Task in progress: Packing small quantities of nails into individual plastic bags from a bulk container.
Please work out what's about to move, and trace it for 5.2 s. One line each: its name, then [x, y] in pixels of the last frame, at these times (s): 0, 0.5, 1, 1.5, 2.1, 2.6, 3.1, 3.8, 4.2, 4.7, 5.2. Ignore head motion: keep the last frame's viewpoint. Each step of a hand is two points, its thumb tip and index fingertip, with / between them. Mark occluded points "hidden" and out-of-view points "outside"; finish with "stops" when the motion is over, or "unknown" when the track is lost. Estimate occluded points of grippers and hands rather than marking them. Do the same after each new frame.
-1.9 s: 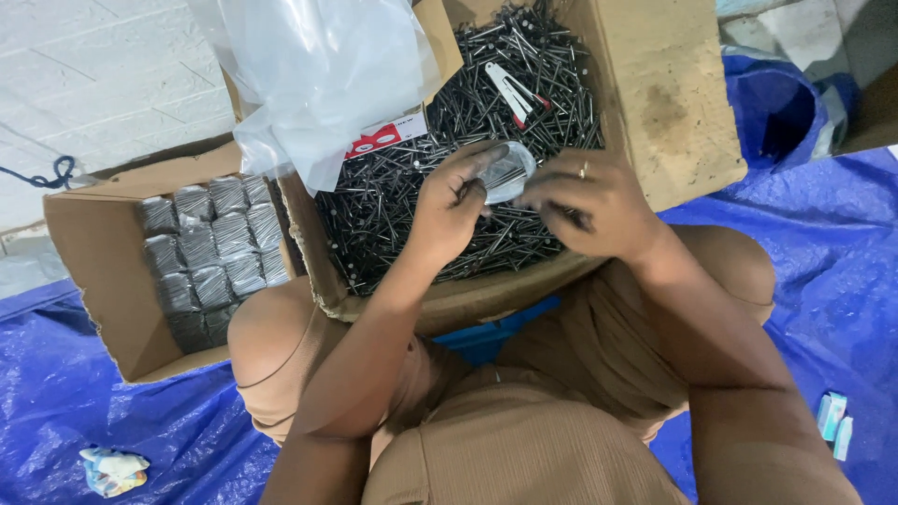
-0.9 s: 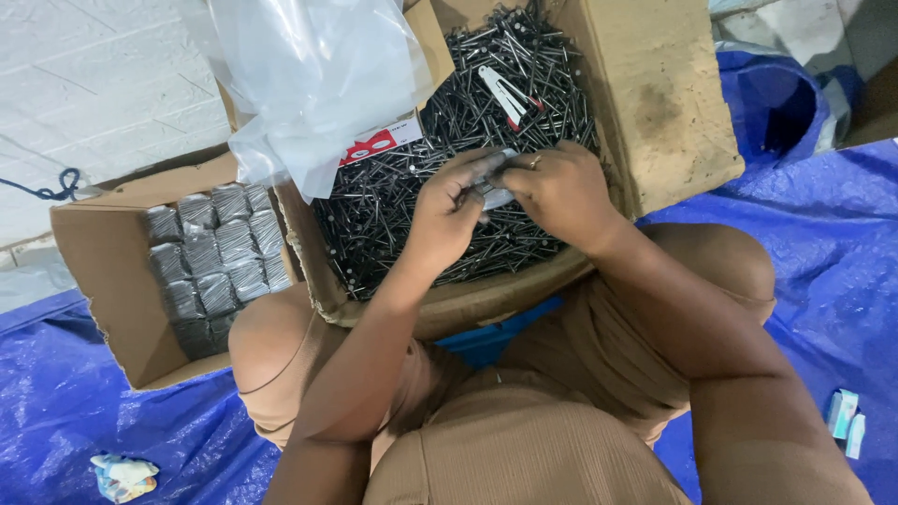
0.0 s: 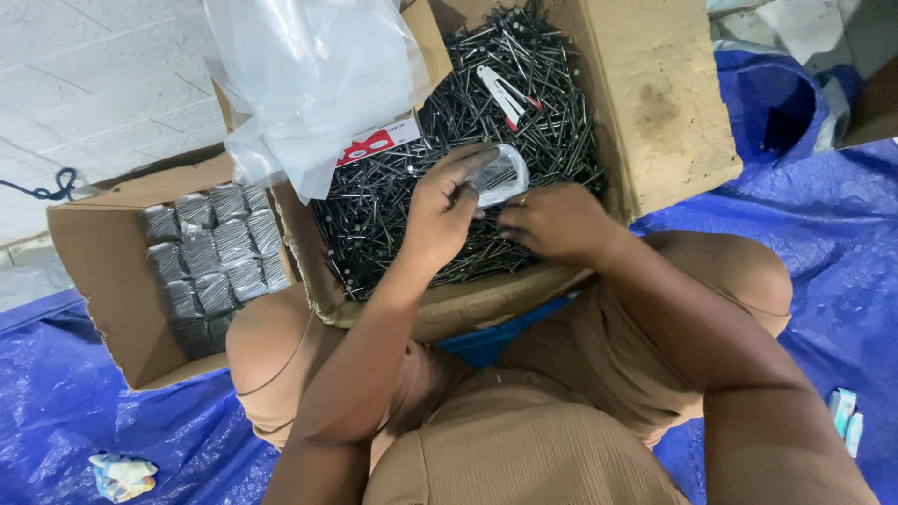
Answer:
right hand: [510, 233]/[506, 221] [540, 170]/[532, 157] [517, 186]/[509, 172] [517, 232]/[514, 209] [521, 220]/[517, 202] [557, 177]/[549, 165] [510, 172]/[505, 181] [504, 225]/[494, 225] [564, 179]/[560, 164] [532, 175]/[505, 173] [542, 245]/[512, 230]

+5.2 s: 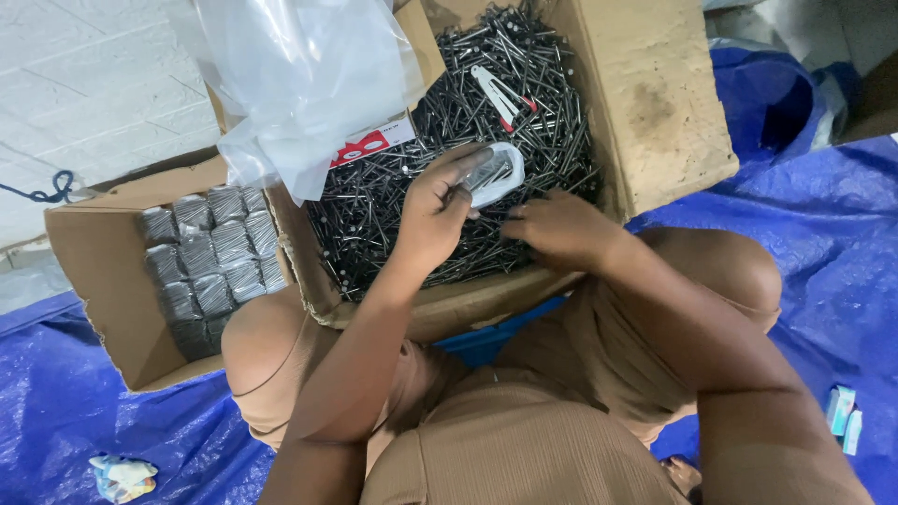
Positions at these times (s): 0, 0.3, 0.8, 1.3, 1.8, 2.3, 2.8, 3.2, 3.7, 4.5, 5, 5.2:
right hand: [538, 246]/[508, 232] [531, 229]/[509, 225] [556, 173]/[558, 158] [512, 185]/[491, 176] [533, 245]/[511, 224] [534, 231]/[521, 216] [512, 187]/[502, 169] [520, 200]/[512, 201] [523, 239]/[516, 220] [506, 183]/[500, 179] [516, 240]/[503, 228] [512, 236]/[497, 228]

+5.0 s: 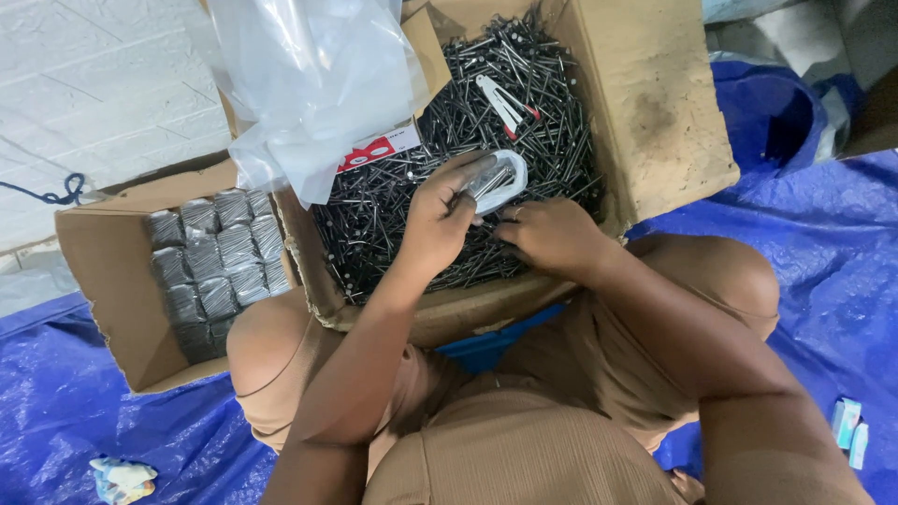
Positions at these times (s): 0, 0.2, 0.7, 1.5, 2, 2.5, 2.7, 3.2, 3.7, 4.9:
right hand: [518, 246]/[506, 233] [515, 242]/[500, 234] [523, 243]/[510, 242] [512, 180]/[499, 172] [503, 248]/[485, 257] [525, 239]/[512, 232] [557, 172]/[551, 169] [516, 182]/[501, 176] [514, 231]/[509, 217] [535, 151]/[545, 146]

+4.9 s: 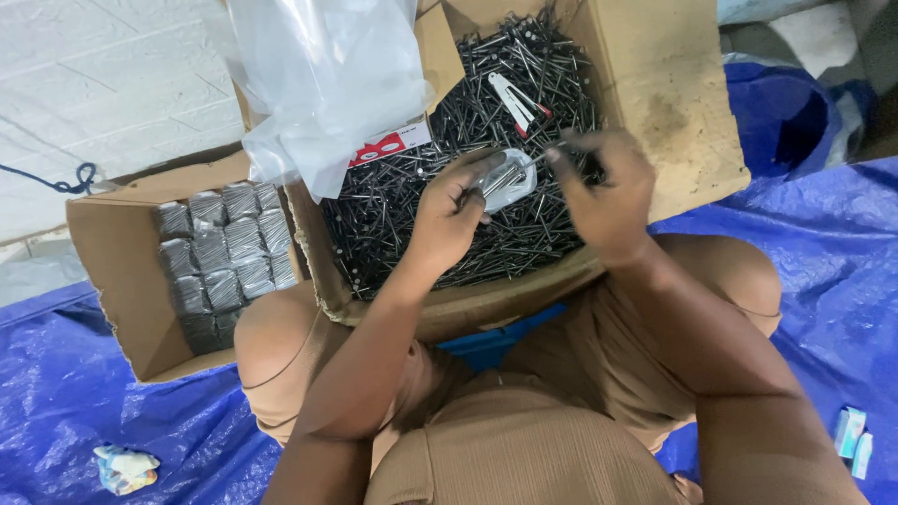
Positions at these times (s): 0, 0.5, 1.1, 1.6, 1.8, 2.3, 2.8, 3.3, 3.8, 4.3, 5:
right hand: [549, 151]/[560, 146] [521, 185]/[524, 172] [511, 240]/[500, 221] [537, 237]/[529, 215] [553, 205]/[550, 190] [513, 188]/[498, 197] [538, 231]/[522, 227] [515, 235]/[511, 228] [563, 191]/[556, 172] [507, 174]/[498, 178] [525, 246]/[516, 244]

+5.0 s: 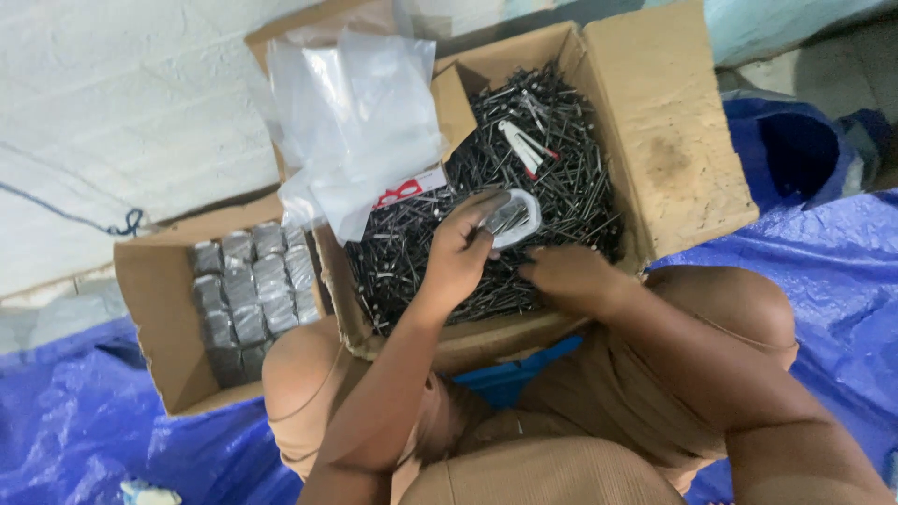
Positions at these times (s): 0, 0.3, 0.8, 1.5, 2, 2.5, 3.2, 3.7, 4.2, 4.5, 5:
right hand: [538, 282]/[530, 280] [546, 279]/[529, 273] [555, 225]/[548, 180] [515, 221]/[526, 190] [525, 232]/[523, 217] [530, 279]/[522, 260] [539, 258]/[528, 242] [522, 216]/[511, 207] [526, 226]/[514, 230] [527, 234]/[506, 234] [543, 245]/[517, 237]

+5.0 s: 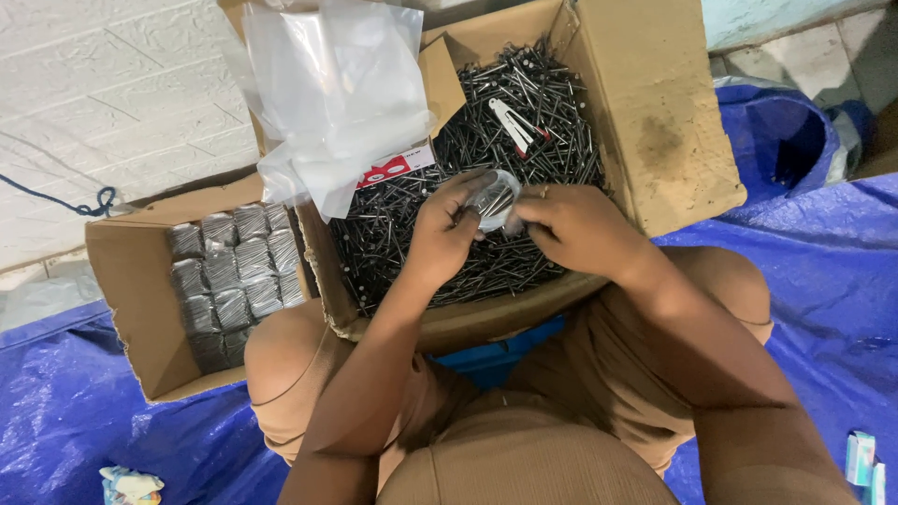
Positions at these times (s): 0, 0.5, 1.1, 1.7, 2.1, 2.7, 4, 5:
small clear plastic bag of nails: [492, 199] [500, 199] [511, 207] [512, 209] [500, 208] [501, 211] [489, 211] [497, 220]
left hand: [473, 211]/[495, 174] [473, 207]/[498, 173] [483, 216]/[514, 186] [489, 210]/[511, 193] [477, 208]/[504, 189] [478, 212]/[502, 191] [466, 215]/[482, 192] [467, 216]/[480, 194]
right hand: [534, 223]/[508, 215] [530, 250]/[515, 246] [528, 253]/[525, 237] [542, 213]/[525, 197] [525, 217]/[513, 199] [495, 234]/[506, 209] [509, 222]/[494, 200] [516, 255]/[501, 204]

